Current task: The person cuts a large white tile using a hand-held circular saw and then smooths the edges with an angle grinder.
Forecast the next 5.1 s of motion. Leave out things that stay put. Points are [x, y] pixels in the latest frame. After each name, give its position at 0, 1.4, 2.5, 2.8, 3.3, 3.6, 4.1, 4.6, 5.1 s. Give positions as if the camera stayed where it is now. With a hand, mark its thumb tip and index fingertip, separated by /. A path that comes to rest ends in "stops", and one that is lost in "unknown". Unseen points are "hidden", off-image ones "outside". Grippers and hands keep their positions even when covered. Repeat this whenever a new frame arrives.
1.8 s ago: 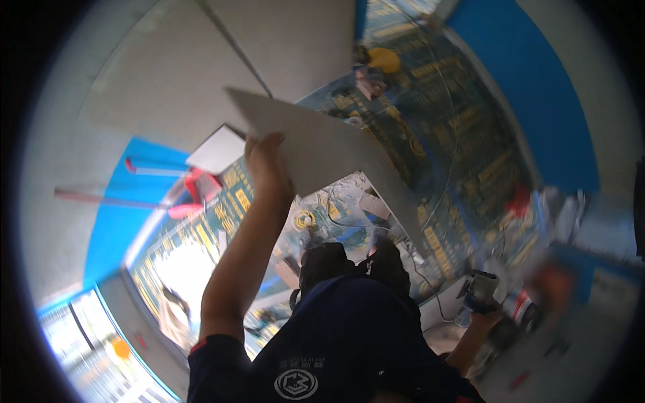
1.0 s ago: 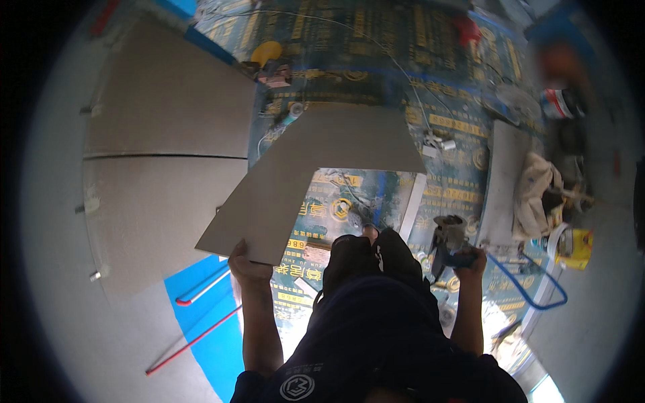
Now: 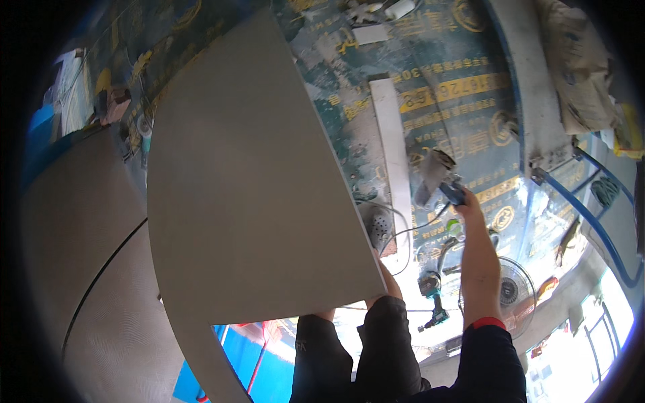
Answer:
large L-shaped white tile: [247, 191] [128, 195] hidden hidden hidden hidden [50, 145] [61, 108] [80, 180]
left hand: outside [336, 360]/[351, 347] [231, 346]/[242, 341] [125, 292]/[136, 284] unknown

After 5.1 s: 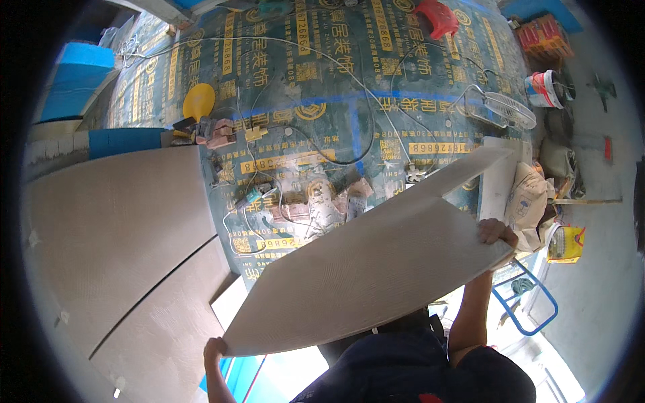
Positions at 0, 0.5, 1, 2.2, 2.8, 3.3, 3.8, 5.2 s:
large L-shaped white tile: [368, 267] [355, 303] [359, 288] [331, 269] [352, 257] [380, 243] [359, 241] [394, 231]
hand-held circular saw with blue handle: [421, 268] [421, 268] [421, 268] [421, 268] [421, 268] [421, 268] [421, 268] [432, 255]
left hand: [218, 340]/[220, 346] [254, 371]/[253, 373] [245, 349]/[243, 348] [207, 328]/[205, 329] [227, 307]/[221, 311] [351, 265]/[342, 261] [335, 266]/[326, 259] [370, 283]/[364, 275]
right hand: [511, 237]/[497, 245] [460, 264]/[446, 274] [450, 259]/[441, 268] [425, 242]/[413, 249] [422, 235]/[412, 243] [401, 229]/[393, 227] [419, 283]/[416, 284] [435, 270]/[436, 266]

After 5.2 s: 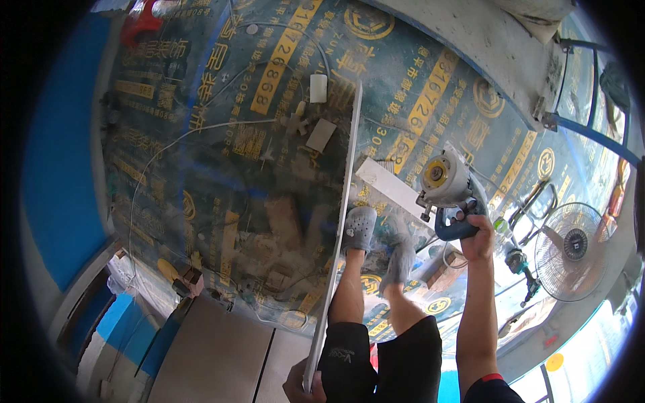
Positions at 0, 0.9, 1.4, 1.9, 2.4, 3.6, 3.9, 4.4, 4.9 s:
large L-shaped white tile: [338, 242] [341, 222] [334, 225] [336, 221] stops
hand-held circular saw with blue handle: [450, 189] [394, 88] [384, 78] [375, 79] [374, 79] [375, 83] [373, 83] [377, 75] [372, 77]
left hand: [319, 376]/[311, 365] [300, 375]/[293, 366] [273, 372]/[264, 369] [280, 372]/[267, 368] [280, 367]/[272, 363] [282, 365]/[271, 359] stops
right hand: [475, 214]/[473, 200] [430, 118]/[427, 106] [417, 110]/[418, 100] [409, 107]/[408, 96] [410, 107]/[409, 95] [408, 108]/[409, 97] [408, 106]/[409, 96] [419, 100]/[418, 88] [415, 98]/[414, 86]

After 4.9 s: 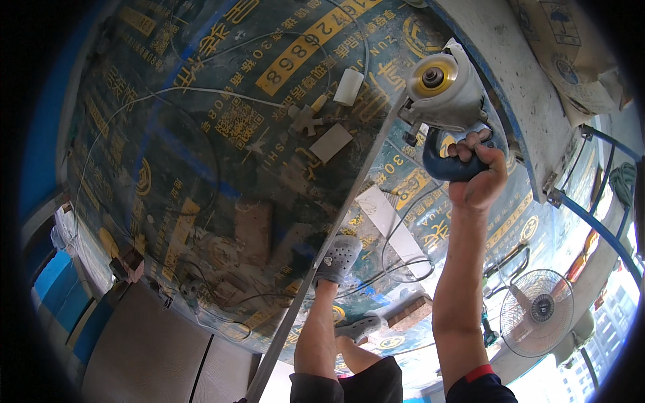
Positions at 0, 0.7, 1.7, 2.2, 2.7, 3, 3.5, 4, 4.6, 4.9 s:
large L-shaped white tile: [322, 252] [324, 253] [321, 259] [318, 267] [314, 274] [314, 276] [312, 278] [310, 281] [307, 286] [306, 287]
hand-held circular saw with blue handle: [450, 106] [450, 109] [449, 113] [447, 114] [448, 115] [448, 116] [446, 119] [444, 121] [441, 128] [439, 129]
right hand: [482, 149]/[483, 135] [479, 150]/[481, 138] [479, 152]/[475, 143] [478, 153]/[476, 146] [479, 152]/[475, 146] [478, 152]/[475, 146] [477, 156]/[474, 149] [475, 158]/[474, 151] [473, 164]/[470, 156] [471, 166]/[468, 157]

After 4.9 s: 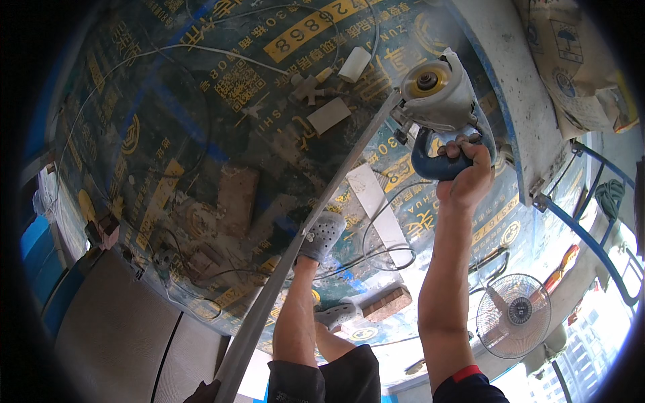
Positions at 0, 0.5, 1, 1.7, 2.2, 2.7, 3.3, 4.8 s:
large L-shaped white tile: [290, 255] [289, 258] [289, 260] [288, 262] [286, 264] [286, 269] [285, 272] [276, 289]
hand-held circular saw with blue handle: [441, 109] [439, 113] [436, 117] [432, 121] [429, 125] [426, 129] [422, 134] [409, 151]

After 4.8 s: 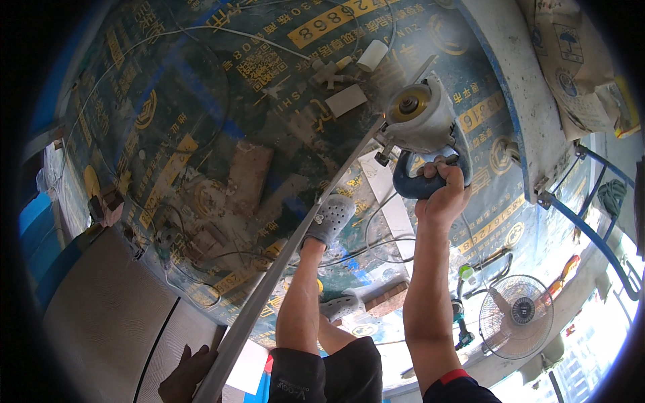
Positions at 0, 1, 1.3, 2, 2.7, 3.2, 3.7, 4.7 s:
large L-shaped white tile: [285, 255] [288, 250] [288, 255] [285, 258] [280, 270] [280, 275] [279, 278] [279, 281]
hand-held circular saw with blue handle: [421, 129] [440, 107] [434, 115] [424, 126] [420, 132] [417, 135] [414, 138] [409, 146]
left hand: [221, 380]/[197, 353] [222, 382]/[221, 366] [222, 383]/[222, 367] [220, 381]/[216, 365] [226, 382]/[212, 363] [229, 383]/[212, 363] [230, 384]/[214, 364] [230, 383]/[207, 359]
right hand: [445, 168]/[445, 160] [471, 138]/[471, 135] [463, 150]/[463, 143] [450, 163]/[449, 156] [445, 168]/[445, 161] unknown

